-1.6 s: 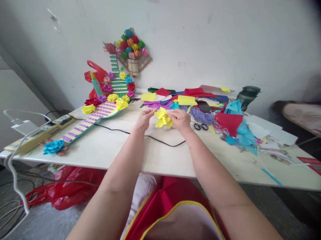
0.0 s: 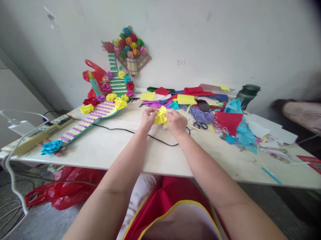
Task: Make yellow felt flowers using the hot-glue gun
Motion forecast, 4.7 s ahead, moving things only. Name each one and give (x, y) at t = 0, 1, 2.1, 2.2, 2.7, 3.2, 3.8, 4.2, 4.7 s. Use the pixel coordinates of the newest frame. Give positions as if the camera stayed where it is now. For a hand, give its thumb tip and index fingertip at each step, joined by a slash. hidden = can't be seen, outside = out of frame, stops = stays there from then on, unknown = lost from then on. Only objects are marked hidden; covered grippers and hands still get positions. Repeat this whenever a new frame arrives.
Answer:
thin pale craft stick: (171, 117) (169, 116) (167, 114) stops
left hand: (160, 110)/(159, 112) (156, 108)/(156, 110) (154, 110)/(151, 112) (155, 109)/(151, 112) (153, 107)/(151, 110) (156, 110)/(157, 113) (158, 113)/(156, 115) stops

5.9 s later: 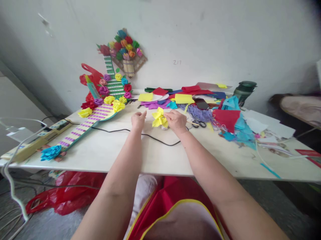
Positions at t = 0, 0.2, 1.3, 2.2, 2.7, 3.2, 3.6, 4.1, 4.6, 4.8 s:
yellow felt flower: (160, 118) (160, 117) (157, 116) (155, 115) (151, 116) (155, 122) stops
left hand: (147, 112)/(146, 116) (149, 111)/(150, 109) (154, 113)/(151, 116) (152, 112)/(150, 114) (146, 112)/(145, 114) (140, 108)/(141, 110) (157, 112)/(158, 114) (156, 112)/(158, 114) (158, 111)/(158, 115) (158, 111)/(159, 115)

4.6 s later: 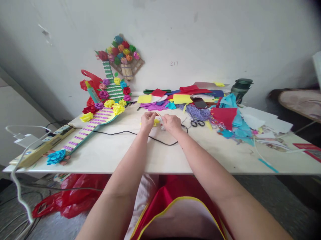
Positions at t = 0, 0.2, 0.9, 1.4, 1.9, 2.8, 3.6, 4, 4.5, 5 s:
left hand: (157, 112)/(158, 116) (157, 112)/(158, 115) (156, 113)/(158, 116) (157, 113)/(158, 116) (157, 113)/(158, 118) (157, 113)/(157, 117) (157, 114)/(157, 116) (156, 114)/(157, 118) (158, 112)/(154, 123) (157, 111)/(157, 114)

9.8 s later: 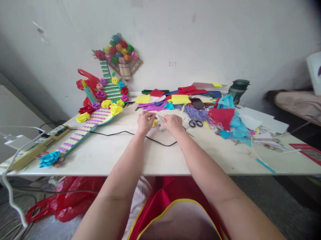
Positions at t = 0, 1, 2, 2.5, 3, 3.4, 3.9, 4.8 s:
yellow felt flower: (154, 123) (154, 123) (154, 123) (154, 123) (147, 123) (144, 117) (149, 113) (153, 117)
thin pale craft stick: (161, 117) (159, 117) (183, 113) (181, 109) (178, 109) (177, 108) (164, 110) (167, 112)
left hand: (155, 115)/(156, 118) (153, 111)/(152, 116) (150, 112)/(148, 117) (139, 122)/(136, 117) (142, 126)/(139, 117) (140, 118)/(136, 110) (146, 116)/(142, 108) (149, 110)/(152, 109)
right hand: (162, 118)/(163, 120) (160, 119)/(160, 122) (185, 116)/(183, 116) (183, 112)/(182, 113) (181, 113)/(179, 114) (179, 111)/(179, 113) (164, 114)/(165, 117) (165, 114)/(166, 118)

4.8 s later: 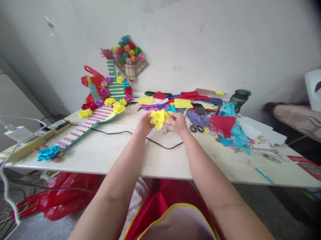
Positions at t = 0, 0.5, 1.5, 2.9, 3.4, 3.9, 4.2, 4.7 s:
yellow felt flower: (159, 119) (160, 123) (164, 124) stops
thin pale craft stick: (170, 115) (170, 118) (170, 115) (170, 111) (166, 117) (165, 117) stops
left hand: (152, 112)/(155, 111) (155, 114)/(157, 114) (161, 120)/(158, 121) (162, 120)/(158, 121) (162, 119)/(157, 120) stops
right hand: (168, 117)/(168, 121) (167, 119)/(172, 122) (167, 117)/(167, 118) (169, 114)/(168, 114) (165, 120)/(164, 117) (165, 121)/(163, 119) stops

